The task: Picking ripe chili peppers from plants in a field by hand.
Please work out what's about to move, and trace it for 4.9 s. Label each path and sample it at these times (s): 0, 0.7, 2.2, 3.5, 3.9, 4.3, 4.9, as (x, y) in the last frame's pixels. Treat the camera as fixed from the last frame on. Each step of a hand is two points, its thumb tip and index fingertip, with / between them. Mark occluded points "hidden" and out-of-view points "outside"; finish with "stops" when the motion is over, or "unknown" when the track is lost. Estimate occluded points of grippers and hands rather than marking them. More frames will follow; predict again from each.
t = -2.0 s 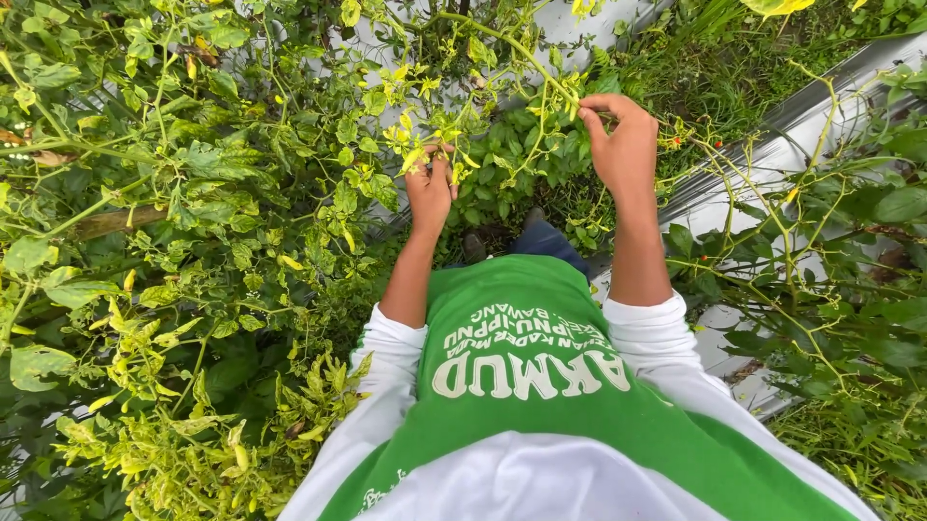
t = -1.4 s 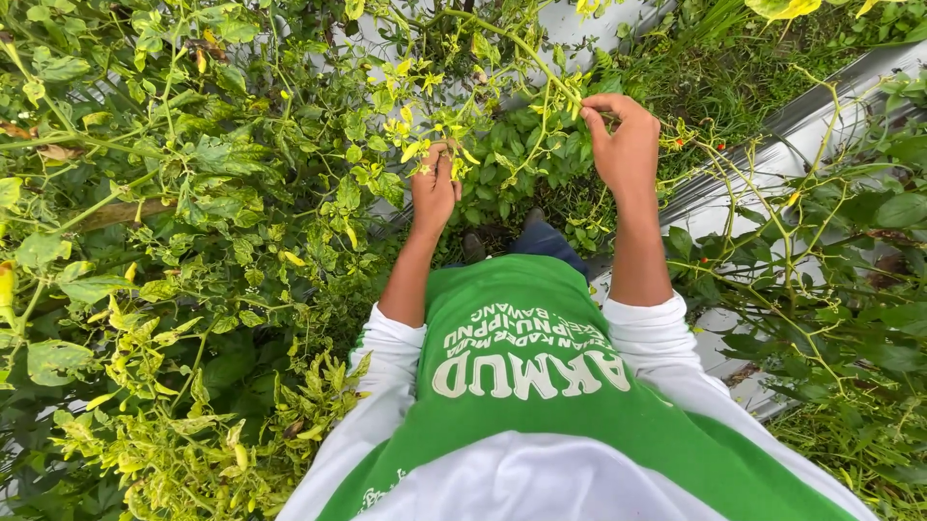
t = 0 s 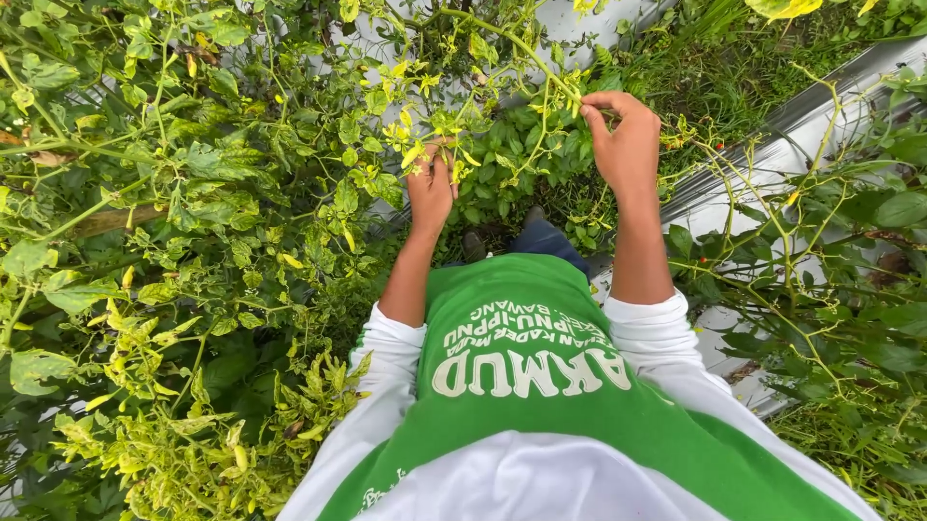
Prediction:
long, sparsely leaved chili branch: (549, 74) (544, 66) (548, 69) (548, 69) (548, 71) (546, 60) (637, 36)
left hand: (438, 155)/(452, 138) (457, 227)/(466, 230) (386, 160)/(386, 153) (366, 170)/(389, 159) (369, 166)/(383, 142) (414, 171)/(408, 160) (430, 166)/(417, 168)
right hand: (583, 109)/(581, 100) (582, 100)/(578, 94) (586, 104)/(583, 98) (584, 104)/(581, 97) (584, 106)/(581, 99) (586, 90)/(586, 81) (501, 140)/(489, 141)

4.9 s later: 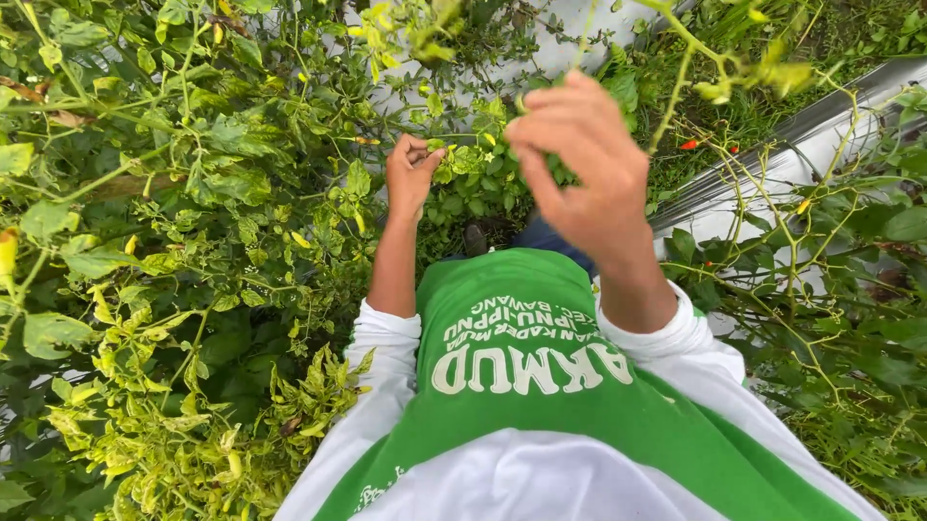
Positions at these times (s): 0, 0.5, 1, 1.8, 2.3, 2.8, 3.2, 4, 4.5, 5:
right hand: (527, 123)/(514, 124) (487, 164)/(477, 140) (475, 165)/(468, 137) (466, 164)/(465, 134) (464, 161)/(465, 134) (461, 160)/(464, 132) (455, 170)/(461, 140) (458, 180)/(467, 158) (464, 200)/(466, 187) (457, 161)/(460, 153)

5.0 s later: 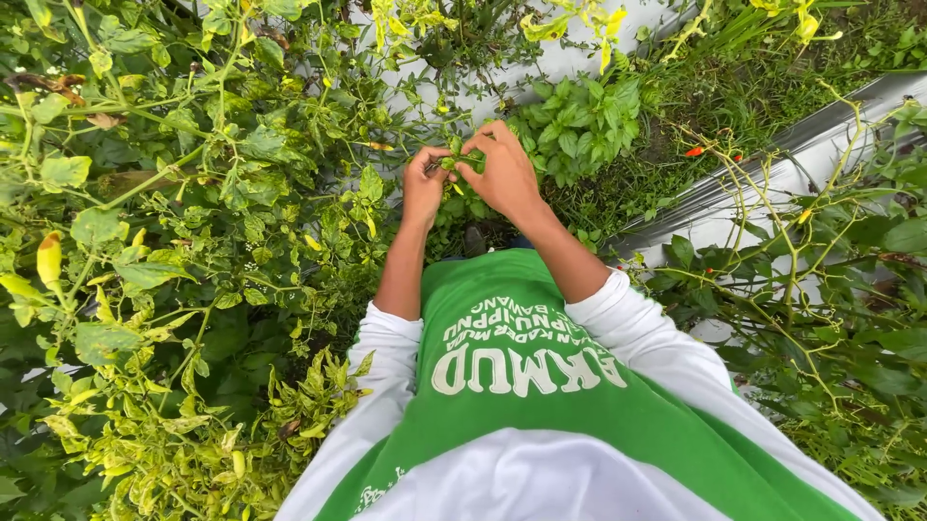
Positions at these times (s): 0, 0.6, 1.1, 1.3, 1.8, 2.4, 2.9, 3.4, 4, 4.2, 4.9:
chili branch with yellowish leaves and pale peppers: hidden hidden hidden hidden (558, 11) (558, 11) (540, 12) (584, 71) (579, 73) (583, 73) (576, 73)
left hand: (444, 167)/(450, 153) (444, 167)/(450, 147) (439, 164)/(432, 145) (441, 164)/(436, 147) (444, 163)/(440, 147) (442, 157)/(435, 139) (438, 150)/(434, 134) (468, 155)/(465, 143) (511, 107)/(524, 90) (513, 106)/(523, 89) (523, 91)/(536, 92)
right hand: (464, 163)/(467, 155) (469, 162)/(467, 160) (455, 163)/(451, 148) (455, 152)/(450, 143) (464, 149)/(462, 130) (493, 9)/outside (516, 11)/outside (570, 63)/(565, 59) (582, 91)/(575, 89) stops

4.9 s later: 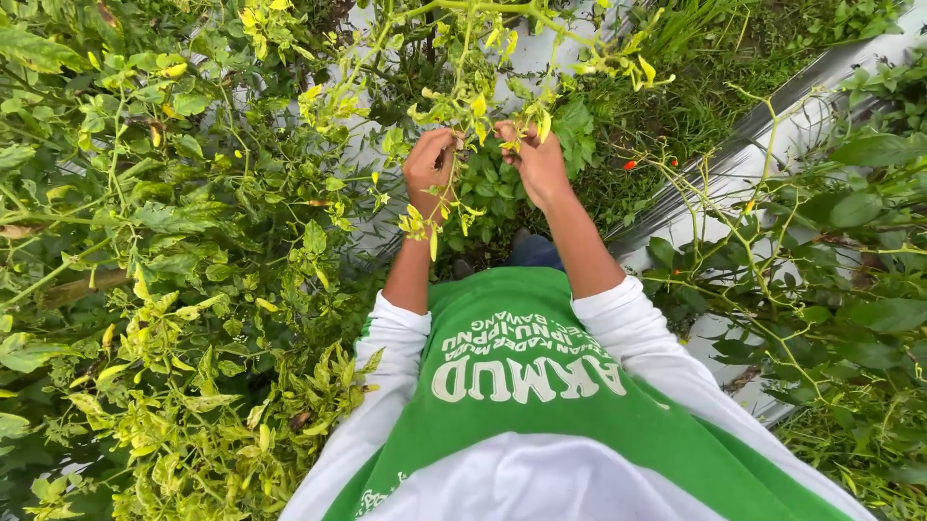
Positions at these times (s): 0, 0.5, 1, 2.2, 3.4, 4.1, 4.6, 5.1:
chili branch with yellowish leaves and pale peppers: (485, 116) (487, 121) (487, 119) (484, 119) (478, 124) (477, 122) (483, 122) (499, 128)
left hand: (448, 138)/(459, 137) (456, 146)/(457, 129) (455, 146)/(456, 131) (452, 163)/(452, 153) (458, 175)/(449, 153) (447, 167)/(444, 157) (438, 168)/(441, 160) (461, 173)/(471, 144)
right hand: (503, 127)/(499, 125) (501, 129)/(497, 126) (497, 134)/(493, 131) (495, 137)/(492, 133) (491, 141)/(488, 136) (490, 142)/(487, 136) (491, 142)/(489, 138) (495, 148)/(492, 144)

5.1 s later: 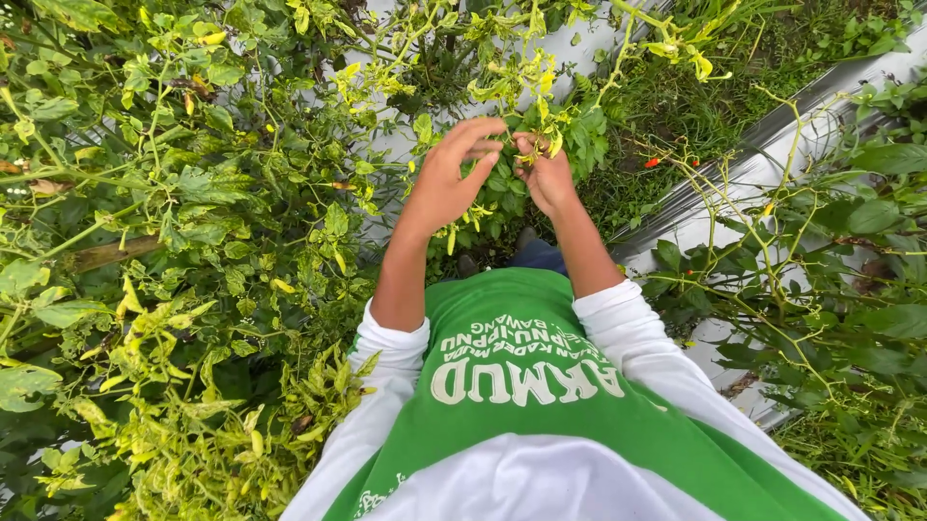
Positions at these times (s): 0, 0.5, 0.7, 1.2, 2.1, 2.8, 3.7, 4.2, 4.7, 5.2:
long, sparsely leaved chili branch: (633, 13) (647, 12) (611, 108) (503, 183) (492, 188) (421, 194) (400, 243) (421, 245) (437, 252) (438, 253)
chili branch with yellowish leaves and pale peppers: (529, 116) (541, 123) (548, 136) (510, 74) (510, 74) (510, 74) (510, 74) (510, 74) (509, 127) (511, 129)
left hand: (491, 157)/(504, 129) (504, 62)/outside (528, 89)/(541, 52) (472, 141)/(476, 121) (471, 184)/(494, 159) (401, 208)/(414, 161) (428, 156)/(437, 136) (451, 157)/(456, 143) (457, 166)/(465, 144) (456, 168)/(463, 144)
right hand: (518, 138)/(514, 135) (516, 138)/(512, 134) (519, 138)/(518, 133) (507, 149)/(506, 133) (491, 182)/(483, 174) (424, 183)/(419, 178) (405, 223)/(401, 224) (478, 211)/(480, 202) (521, 166)/(522, 171) (525, 177)/(526, 167)

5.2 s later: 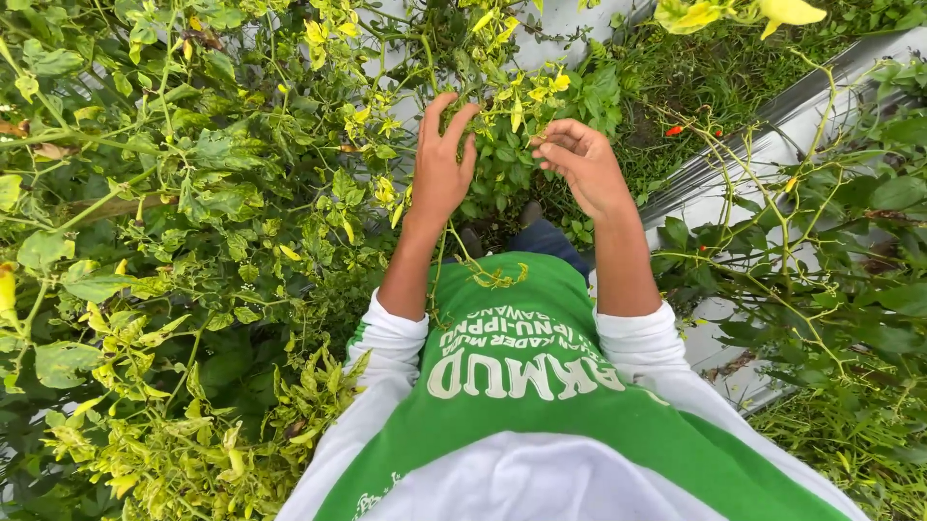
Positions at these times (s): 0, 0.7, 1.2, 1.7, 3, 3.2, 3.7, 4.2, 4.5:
chili branch with yellowish leaves and pale peppers: (529, 94) (527, 105) (528, 107) (515, 112) (507, 102) (506, 103) (507, 105) (518, 123) (522, 122)
left hand: (469, 135)/(477, 109) (469, 136)/(478, 112) (468, 132)/(478, 112) (467, 136)/(473, 124) (457, 144)/(473, 137) (456, 145)/(471, 136) (462, 144)/(477, 135) (465, 147)/(482, 133) (471, 149)/(488, 111)
right hand: (541, 146)/(543, 136) (528, 160)/(532, 152) (525, 163)/(524, 151) (559, 96)/(557, 87) (491, 154)/(482, 142) (491, 156)/(483, 145) (490, 157)/(481, 146) (531, 130)/(532, 130) (551, 116)/(549, 102)

